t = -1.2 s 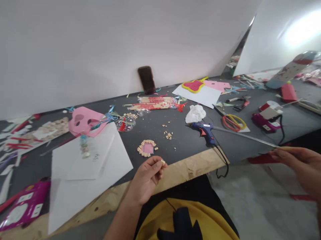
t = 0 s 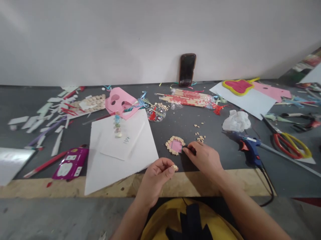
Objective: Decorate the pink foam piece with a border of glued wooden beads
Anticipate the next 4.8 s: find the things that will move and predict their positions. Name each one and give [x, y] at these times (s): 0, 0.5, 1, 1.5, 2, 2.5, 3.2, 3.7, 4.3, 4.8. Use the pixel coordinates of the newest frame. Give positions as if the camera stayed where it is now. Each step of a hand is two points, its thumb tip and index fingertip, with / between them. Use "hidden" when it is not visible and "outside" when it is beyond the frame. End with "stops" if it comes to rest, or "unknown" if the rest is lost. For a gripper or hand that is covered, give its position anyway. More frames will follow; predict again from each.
small wooden bead: [176, 167] [177, 168] [177, 169] [178, 167] [180, 164] [186, 152] [183, 151] hidden hidden hidden
left hand: [176, 167]/[174, 168] [176, 167]/[176, 169] [176, 168]/[175, 169] [178, 167]/[176, 168] [182, 165]/[180, 166] [173, 160]/[175, 155] [173, 162]/[175, 157] [170, 162]/[172, 157] [170, 168]/[178, 162] [167, 165]/[172, 157]
right hand: [186, 148]/[190, 150] [184, 148]/[185, 149] [184, 148]/[186, 150] [186, 147]/[187, 143] [185, 168]/[181, 164] [188, 154]/[187, 153] [185, 151]/[185, 152] [189, 153]/[188, 147] [188, 167]/[181, 159] [199, 159]/[194, 159]

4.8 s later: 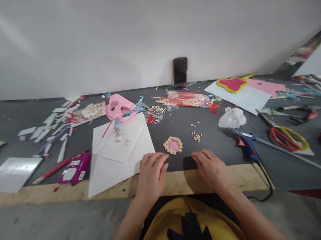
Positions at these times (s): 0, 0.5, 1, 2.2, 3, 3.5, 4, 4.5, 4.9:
left hand: [165, 164]/[169, 156] [169, 157]/[173, 153] [173, 153]/[175, 151] [176, 153]/[176, 150] [164, 154]/[165, 147] [168, 155]/[171, 151] [170, 152]/[172, 151] [167, 154]/[172, 151] [164, 154]/[169, 151]
right hand: [195, 156]/[191, 157] [184, 152]/[185, 152] [183, 151]/[183, 151] [183, 152]/[183, 152] [195, 145]/[189, 143] [179, 152]/[175, 147] [179, 152]/[175, 149] [178, 153]/[175, 147] [175, 151]/[172, 147]

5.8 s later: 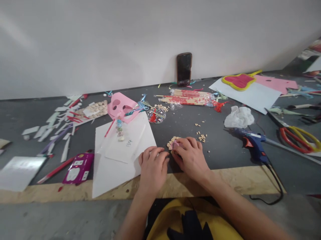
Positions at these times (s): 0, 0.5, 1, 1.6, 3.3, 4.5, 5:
blue hot glue gun: [254, 140] [254, 140] [254, 140] [254, 140] [254, 140] [303, 151] [274, 157]
left hand: [166, 158]/[169, 155] [166, 165]/[176, 160] [171, 162]/[174, 156] [177, 154]/[180, 152] [175, 120]/[176, 110] [199, 125]/[201, 128] [216, 134]/[214, 135]
right hand: [175, 152]/[173, 147] [180, 160]/[175, 157] [184, 161]/[183, 162] [197, 161]/[195, 162] [312, 174]/[307, 174] [291, 160]/[276, 151] [276, 165]/[257, 161]

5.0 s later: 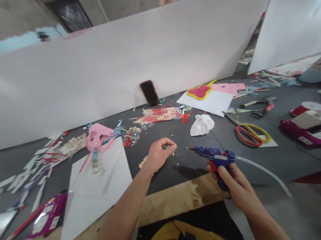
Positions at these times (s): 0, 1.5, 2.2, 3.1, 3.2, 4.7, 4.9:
blue hot glue gun: [217, 157] [218, 157] [208, 169] [209, 171] [209, 171] [207, 140] [207, 140]
small wooden bead: [176, 147] [175, 158] [171, 158] [171, 160] [171, 160] [162, 171] [161, 171]
left hand: [175, 145]/[175, 146] [174, 160]/[174, 157] [170, 159]/[169, 157] [171, 160]/[170, 158] [171, 160]/[170, 158] [161, 169]/[162, 170] [160, 170]/[161, 170]
right hand: [219, 165]/[211, 163] [209, 166]/[207, 163] [207, 180]/[201, 176] [208, 183]/[202, 178] [207, 184]/[202, 180] [179, 161]/[180, 163] [179, 161]/[178, 161]

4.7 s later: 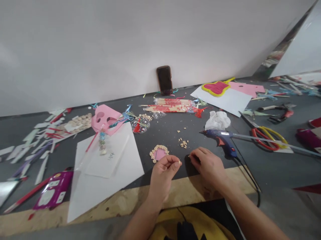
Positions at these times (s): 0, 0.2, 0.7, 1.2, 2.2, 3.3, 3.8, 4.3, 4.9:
small wooden bead: [180, 163] [179, 163] [181, 167] [186, 169] [188, 168] hidden hidden [183, 169] [184, 178]
left hand: [180, 161]/[178, 161] [179, 161]/[177, 162] [182, 165]/[180, 165] [187, 169]/[184, 169] [183, 168]/[186, 169] [185, 168]/[184, 166] unknown
right hand: [192, 155]/[192, 157] [192, 155]/[190, 155] [191, 157]/[189, 159] [191, 171]/[187, 171] [189, 140]/[187, 142] [193, 169]/[188, 169] [227, 156]/[222, 149] [255, 151]/[255, 148] [219, 146]/[227, 144]

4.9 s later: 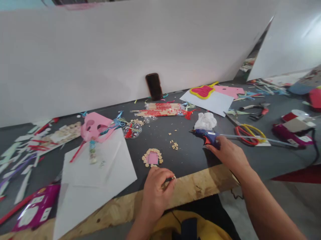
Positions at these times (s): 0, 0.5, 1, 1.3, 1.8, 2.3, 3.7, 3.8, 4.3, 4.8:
blue hot glue gun: [210, 137] [220, 137] [208, 153] [210, 157] [209, 159] [209, 160] [211, 143] stops
small wooden bead: [175, 178] [175, 177] [176, 158] [179, 160] [179, 162] [180, 162] [167, 161] [167, 161] [174, 167] [178, 169]
left hand: [173, 177]/[175, 179] [171, 175]/[174, 176] [174, 157]/[175, 157] [177, 159]/[178, 158] [177, 160]/[178, 160] [178, 160]/[179, 161] [168, 163]/[167, 161] [169, 163]/[168, 161] [172, 166]/[172, 165] [174, 168]/[176, 168]
right hand: [208, 144]/[215, 142] [215, 147]/[217, 142] [212, 160]/[208, 163] [213, 166]/[208, 167] [213, 169]/[206, 166] [213, 170]/[208, 169] [172, 166]/[168, 165] [172, 166]/[169, 165] [180, 166]/[181, 164] [181, 167]/[180, 164]

